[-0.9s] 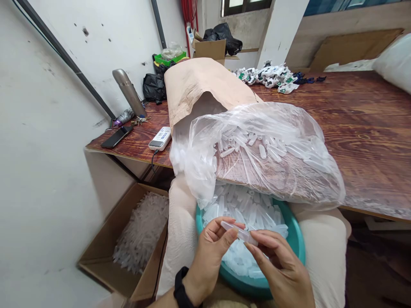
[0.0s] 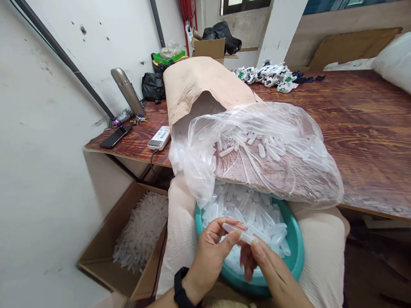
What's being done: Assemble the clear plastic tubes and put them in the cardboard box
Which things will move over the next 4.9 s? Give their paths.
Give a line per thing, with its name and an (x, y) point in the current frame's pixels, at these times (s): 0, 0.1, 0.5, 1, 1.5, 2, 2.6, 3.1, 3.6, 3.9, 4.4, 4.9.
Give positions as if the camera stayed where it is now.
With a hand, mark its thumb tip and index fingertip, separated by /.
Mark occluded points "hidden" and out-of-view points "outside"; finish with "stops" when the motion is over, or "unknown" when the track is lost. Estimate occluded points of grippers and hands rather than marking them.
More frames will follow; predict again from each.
bunch of clear plastic tubes: (240, 234) (241, 234) (225, 211) (227, 213) (229, 215) (242, 243) (239, 249) (241, 246) (243, 251) (246, 253) (244, 250) (244, 243)
left hand: (239, 231)/(238, 225) (240, 231)/(238, 225) (233, 207)/(238, 205) (239, 224)/(242, 222) (243, 215)/(243, 216) (245, 251)/(243, 241) (247, 260)/(243, 249) (248, 258)/(242, 247) (250, 262)/(244, 249) (249, 263)/(246, 250) (250, 260)/(247, 246) (241, 247)/(244, 240)
right hand: (252, 243)/(244, 256) (250, 244)/(244, 244) (235, 242)/(230, 245) (240, 244)/(224, 237) (253, 233)/(246, 231) (252, 251)/(239, 232) (257, 261)/(249, 251) (265, 258)/(259, 248) (258, 261)/(249, 249) (259, 261)/(255, 262) (255, 258)/(254, 258) (250, 240)/(252, 254)

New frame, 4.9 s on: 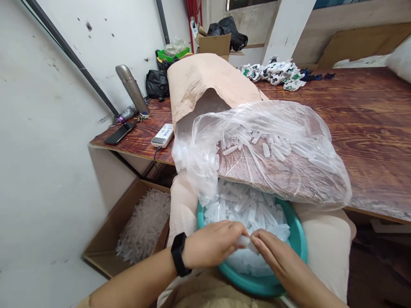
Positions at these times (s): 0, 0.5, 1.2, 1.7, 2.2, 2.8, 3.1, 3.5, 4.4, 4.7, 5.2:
bunch of clear plastic tubes: (246, 242) (237, 202) (223, 212) (224, 214) (230, 224) (228, 223) (230, 223) (222, 204) (233, 213) (238, 237) (246, 250)
left hand: (243, 246)/(245, 238) (233, 204)/(235, 201) (235, 207)/(228, 205) (232, 211)/(227, 208) (241, 221)/(235, 218) (238, 218)/(234, 216) (241, 220)/(237, 217) (235, 202)/(233, 200) (246, 222)/(237, 220) (240, 241)/(242, 233) (245, 250)/(248, 239)
right hand: (252, 239)/(253, 253) (233, 241)/(224, 238) (262, 225)/(258, 215) (250, 225)/(247, 211) (261, 228)/(253, 224) (252, 234)/(243, 229) (252, 238)/(247, 240) (242, 230)/(235, 242) (253, 231)/(248, 229) (255, 242)/(244, 223) (262, 243)/(252, 232)

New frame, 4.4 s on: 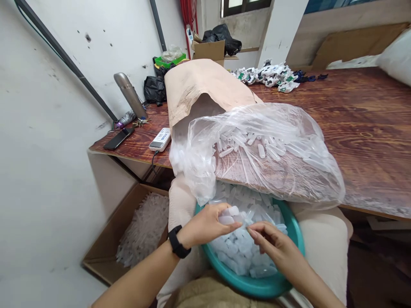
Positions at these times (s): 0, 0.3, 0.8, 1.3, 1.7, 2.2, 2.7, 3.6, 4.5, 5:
bunch of clear plastic tubes: (230, 215) (236, 238) (243, 252) (244, 253) (241, 252) (250, 201) (249, 201) (244, 253) (248, 261) hidden
left hand: (242, 223)/(235, 222) (237, 242)/(239, 234) (242, 251)/(245, 241) (242, 255)/(246, 243) (240, 252)/(243, 244) (243, 205)/(244, 197) (242, 204)/(242, 201) (240, 248)/(245, 239) (239, 248)/(247, 243) unknown
right hand: (250, 232)/(245, 230) (252, 243)/(241, 224) (258, 244)/(249, 233) (255, 252)/(258, 261) (251, 254)/(254, 262) (233, 249)/(224, 239) (233, 251)/(226, 246) (258, 247)/(248, 236) (253, 248)/(257, 268) (240, 246)/(241, 256)

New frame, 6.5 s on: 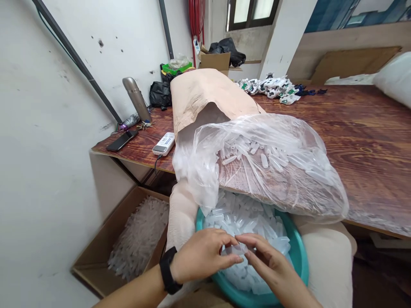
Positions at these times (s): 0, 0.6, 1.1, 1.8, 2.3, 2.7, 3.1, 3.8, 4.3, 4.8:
bunch of clear plastic tubes: (236, 249) hidden hidden (242, 258) (245, 261) (248, 265) (248, 265) (253, 268) (262, 253) (261, 251)
right hand: (244, 248)/(237, 239) (254, 234)/(238, 225) unknown

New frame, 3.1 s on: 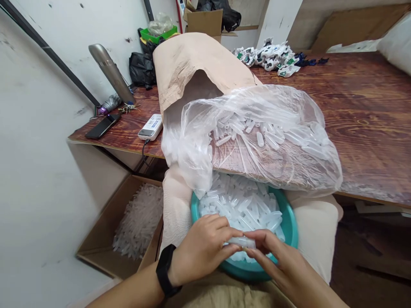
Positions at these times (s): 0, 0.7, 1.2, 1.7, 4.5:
bunch of clear plastic tubes: (241, 243) (246, 245) (255, 231) (254, 229) (245, 233)
left hand: (242, 248)/(242, 237) (247, 251)/(246, 241) (253, 234)/(260, 233) (255, 231)/(256, 236) (238, 241)/(245, 234)
right hand: (248, 246)/(245, 244) (249, 250)/(255, 255) (263, 219)/(243, 218) (258, 223)/(239, 217) (251, 238)/(248, 232)

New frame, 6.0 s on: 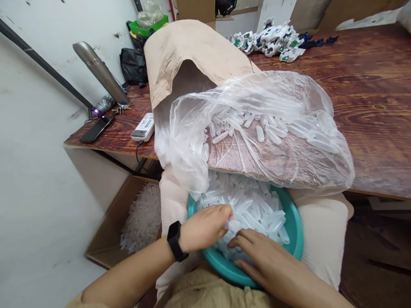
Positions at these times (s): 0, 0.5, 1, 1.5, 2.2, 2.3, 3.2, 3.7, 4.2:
bunch of clear plastic tubes: (231, 226) (230, 213) (216, 210) (209, 209) (218, 220) (218, 220) (221, 226) (222, 225) (244, 205)
left hand: (222, 225)/(231, 222) (236, 220)/(235, 215) (232, 215)/(230, 205) (221, 205)/(215, 199) (228, 214)/(221, 208) (227, 216)/(220, 211) (232, 223)/(227, 219) (235, 223)/(229, 219) (249, 213)/(246, 206)
right hand: (242, 258)/(232, 251) (244, 252)/(228, 254) (242, 244)/(233, 247) (235, 234)/(226, 229) (240, 231)/(235, 213) (243, 234)/(238, 218) (249, 234)/(242, 247) (244, 240)/(237, 241) (233, 252)/(215, 239)

